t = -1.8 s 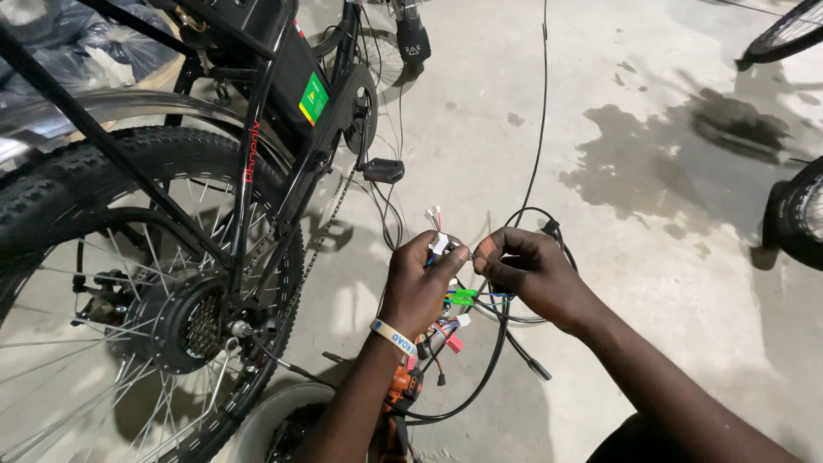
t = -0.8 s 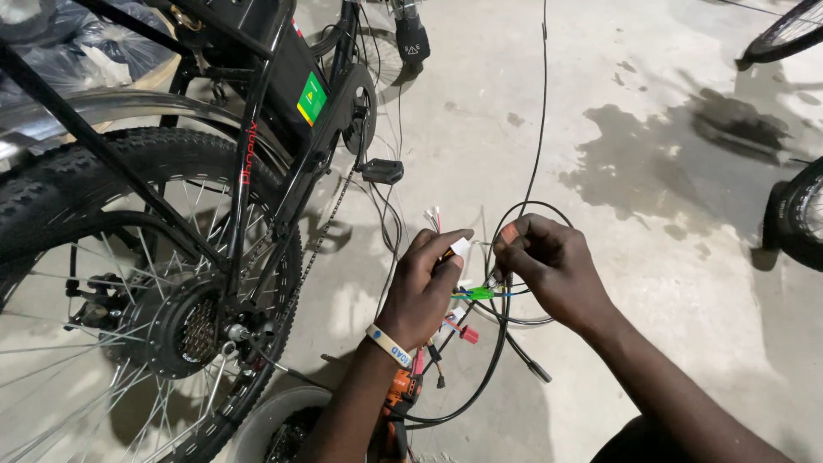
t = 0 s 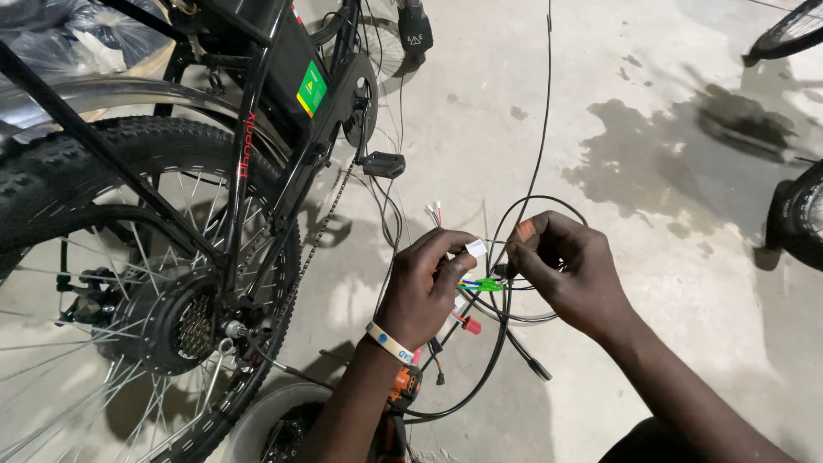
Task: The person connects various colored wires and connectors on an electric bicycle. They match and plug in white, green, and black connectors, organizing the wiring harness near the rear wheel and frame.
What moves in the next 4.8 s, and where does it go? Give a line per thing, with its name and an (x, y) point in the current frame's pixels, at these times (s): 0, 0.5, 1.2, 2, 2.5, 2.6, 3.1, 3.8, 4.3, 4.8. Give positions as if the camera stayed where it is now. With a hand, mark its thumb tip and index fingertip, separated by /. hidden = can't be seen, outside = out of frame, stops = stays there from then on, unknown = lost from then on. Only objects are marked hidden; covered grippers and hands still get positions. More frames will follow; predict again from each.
wiring harness with white connector: (475, 248) (475, 250) (477, 260) (488, 254) (477, 252) (477, 253) (478, 270) (483, 285) (481, 278) (485, 285)
black cable with thin colored wire ends: (505, 271) (507, 272) (508, 277) (508, 270) (506, 272) (506, 272) (505, 285) (508, 300) stops
left hand: (468, 253)/(477, 243) (459, 255)/(481, 243) (465, 261)/(485, 252) (492, 263)/(477, 249) (479, 255)/(476, 243) (479, 257)/(479, 243) (480, 275)/(481, 259) (482, 292)/(487, 277) (481, 284)/(484, 268) (486, 293)/(490, 278)
right hand: (508, 255)/(508, 246) (513, 256)/(508, 254) (510, 267)/(509, 264) (510, 254)/(509, 252) (504, 256)/(511, 255) (506, 257)/(511, 260) (504, 270)/(510, 269) (513, 287)/(514, 292) (508, 289)/(512, 294) (511, 296)/(511, 297)

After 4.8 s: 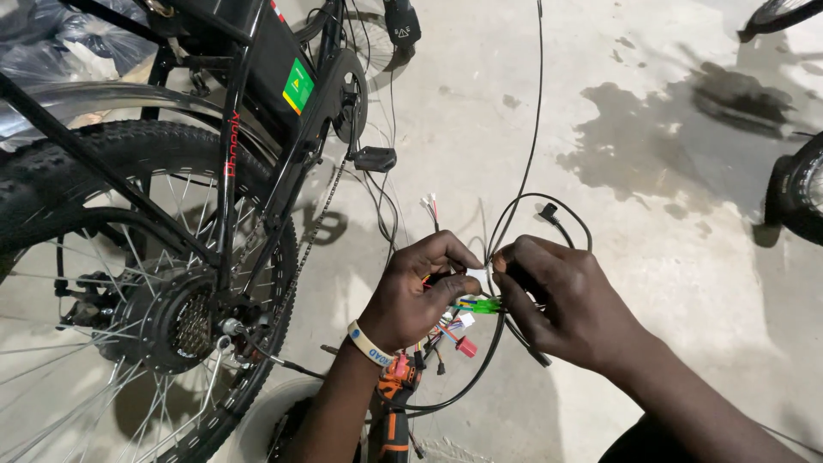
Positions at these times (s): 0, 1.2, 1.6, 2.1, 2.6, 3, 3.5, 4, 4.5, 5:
wiring harness with white connector: (476, 275) (475, 261) (482, 270) (480, 265) (480, 276) (484, 266) (472, 254) (473, 259) (465, 258) (464, 260)
black cable with thin colored wire ends: (498, 291) (494, 282) (499, 291) (503, 287) (499, 295) (504, 285) (500, 271) (499, 275) (499, 267) (502, 268)
left hand: (477, 283)/(480, 268) (477, 264)/(481, 250) (480, 269)/(489, 260) (478, 266)/(488, 261) (480, 274)/(489, 271) (485, 267)/(489, 258) (470, 260)/(472, 241) (475, 264)/(473, 254) (467, 267)/(470, 256) (468, 270)/(474, 256)
right hand: (500, 284)/(500, 285) (499, 263)/(496, 265) (510, 272)/(501, 273) (506, 270)/(499, 275) (497, 277)/(501, 285) (501, 270)/(508, 270) (519, 269)/(511, 253) (513, 270)/(508, 257) (503, 267)/(502, 243) (505, 253)/(508, 230)

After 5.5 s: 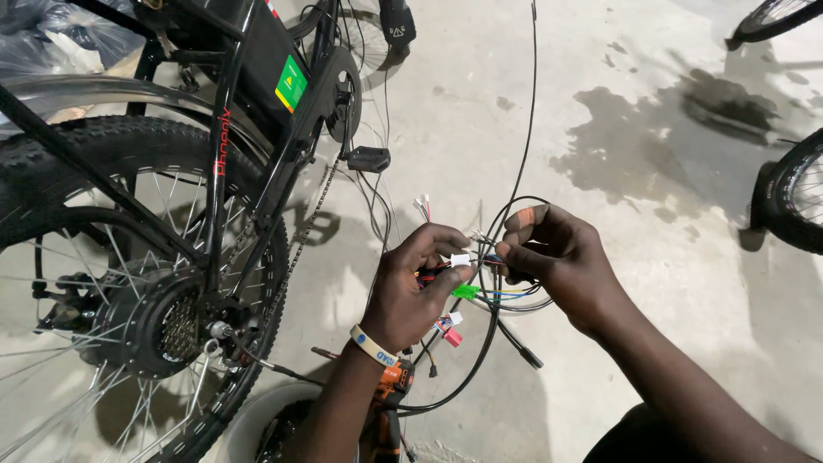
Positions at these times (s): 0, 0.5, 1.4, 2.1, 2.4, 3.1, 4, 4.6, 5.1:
wiring harness with white connector: (460, 260) (458, 260) (451, 259) (455, 260) (454, 258) (455, 258) (463, 267) (472, 274) (484, 283)
black cable with thin colored wire ends: (496, 269) (495, 269) (493, 271) (494, 274) (496, 274) (496, 276) (496, 284) (500, 287) (506, 294)
left hand: (465, 268)/(465, 243) (463, 267)/(470, 254) (456, 266)/(465, 253) (459, 265)/(456, 251) (464, 260)/(453, 254) (465, 267)/(452, 254) (474, 274)/(469, 260) (481, 277)/(460, 276) (489, 283)/(467, 287)
right hand: (502, 249)/(509, 229) (501, 260)/(491, 256) (493, 252)/(501, 247) (489, 257)/(491, 267) (490, 253)/(492, 267) (490, 256)/(496, 265) (489, 267)/(494, 279) (492, 271)/(491, 283) (493, 276)/(495, 287)

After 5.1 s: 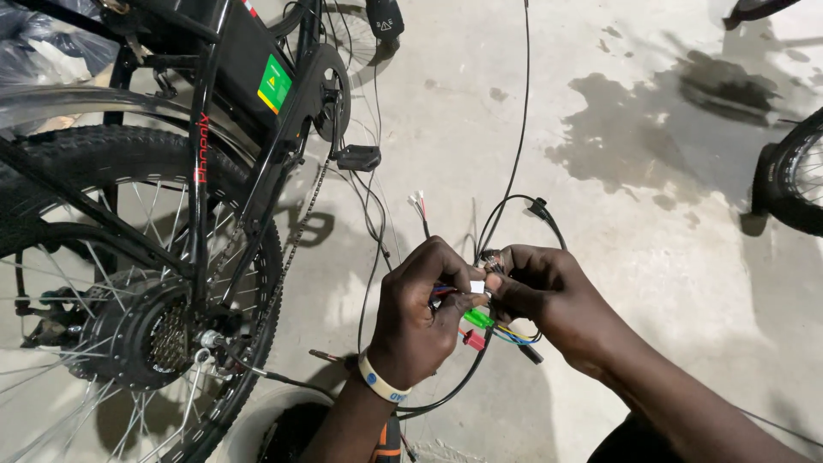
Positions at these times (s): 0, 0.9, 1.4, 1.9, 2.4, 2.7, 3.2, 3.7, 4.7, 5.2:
wiring harness with white connector: (476, 287) (458, 281) (436, 264) (422, 271) (428, 270) (438, 272) (442, 263) stops
black cable with thin colored wire ends: (499, 297) (490, 293) (483, 280) stops
left hand: (481, 287)/(458, 292) (465, 288)/(438, 286) (449, 272)/(439, 259) (438, 260)/(442, 262) (444, 263)/(447, 265) (458, 283)/(452, 262) (447, 271)/(440, 254) (448, 268)/(427, 257) (448, 268)/(424, 253) (450, 271)/(439, 256)
right hand: (486, 280)/(488, 290) (476, 286)/(480, 291) (480, 263)/(473, 250) (487, 250)/(486, 249) (470, 274)/(468, 268) (474, 261)/(479, 261) (475, 262)/(481, 264) (482, 263)/(486, 261) (480, 258)/(482, 264) (476, 267)/(482, 261)

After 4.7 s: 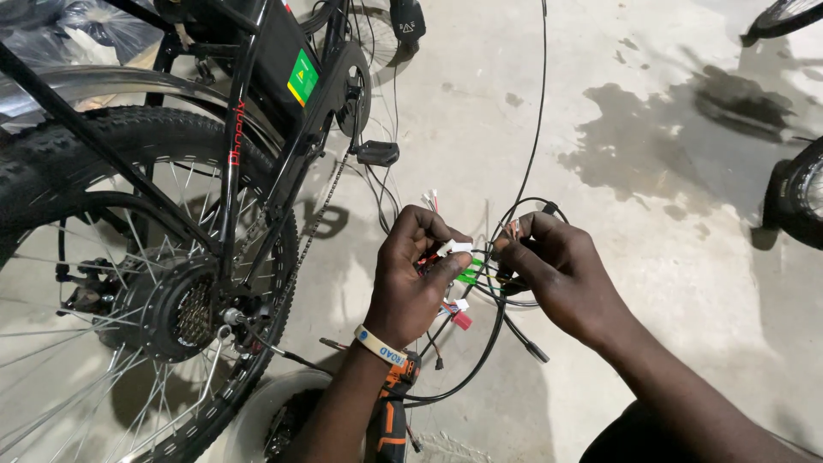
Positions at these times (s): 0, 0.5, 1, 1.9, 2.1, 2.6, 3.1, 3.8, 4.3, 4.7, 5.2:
wiring harness with white connector: (458, 248) (461, 251) (461, 247) (469, 254) (471, 256) (484, 273) (474, 253) (484, 282) (460, 257) (450, 261) (445, 266)
black cable with thin colored wire ends: (499, 268) (498, 267) (499, 267) (501, 271) (501, 275) (504, 283) (503, 274) (502, 292) (497, 269) stops
left hand: (466, 255)/(443, 239) (467, 258)/(457, 243) (467, 255)/(450, 239) (475, 264)/(459, 245) (474, 261)/(463, 246) (490, 269)/(485, 263) (480, 265)/(475, 237) (487, 278)/(479, 279) (471, 264)/(466, 258) (469, 265)/(473, 260) (466, 256)/(470, 255)
right hand: (498, 246)/(499, 252) (493, 254)/(499, 249) (496, 256)/(499, 250) (499, 258)/(502, 261) (495, 258)/(497, 265) (499, 272)/(500, 277) (507, 257)/(505, 266) (501, 284)/(494, 289) (504, 248)/(500, 247) (504, 245)/(504, 228) (500, 260)/(499, 247)

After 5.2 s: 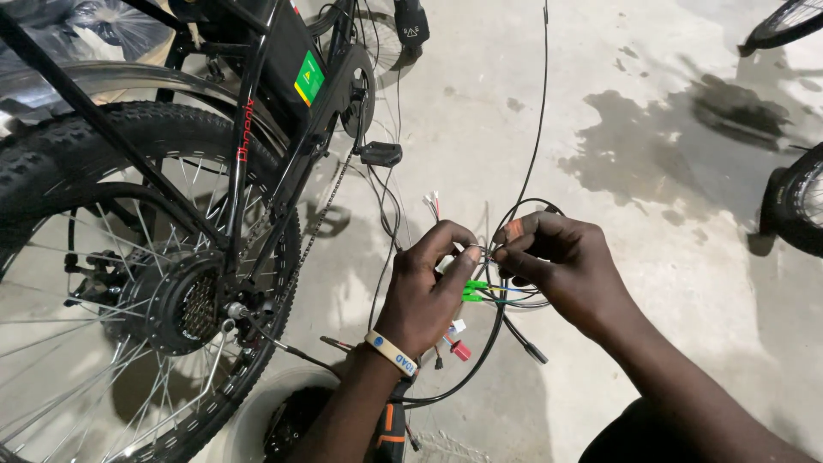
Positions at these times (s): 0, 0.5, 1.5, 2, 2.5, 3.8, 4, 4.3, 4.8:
wiring harness with white connector: (449, 261) (450, 253) (453, 261) (452, 262) (455, 255) (469, 255) (472, 252) stops
right hand: (503, 256)/(502, 244) (507, 246)/(510, 223) (506, 266)/(507, 280) (500, 273)/(504, 280) (497, 267)/(501, 245) (504, 263)/(508, 224) (508, 248)/(516, 215) (505, 248)/(513, 214) (513, 243)/(521, 219)

